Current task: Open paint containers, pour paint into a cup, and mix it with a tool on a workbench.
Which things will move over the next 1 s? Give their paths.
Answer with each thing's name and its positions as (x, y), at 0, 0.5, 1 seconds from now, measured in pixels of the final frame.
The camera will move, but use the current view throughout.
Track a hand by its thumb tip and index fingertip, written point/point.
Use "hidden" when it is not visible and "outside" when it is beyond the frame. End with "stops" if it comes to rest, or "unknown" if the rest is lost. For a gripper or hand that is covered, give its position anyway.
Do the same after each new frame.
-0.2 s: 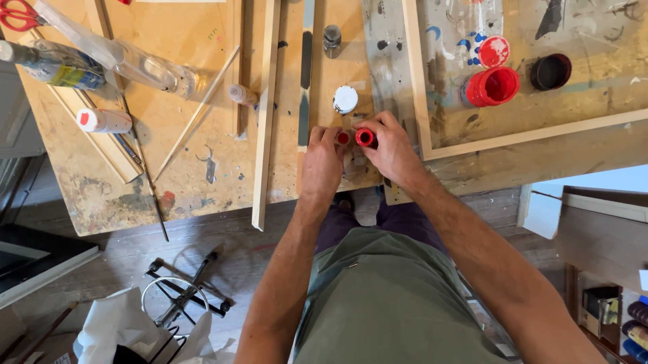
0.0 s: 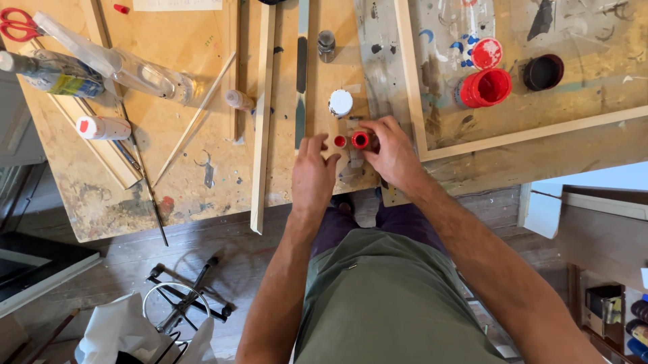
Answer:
left hand: (339, 159)/(329, 143) (355, 201)/(340, 215) (383, 261)/(437, 152)
right hand: (362, 154)/(361, 126) (371, 203)/(375, 217) (380, 276)/(378, 195)

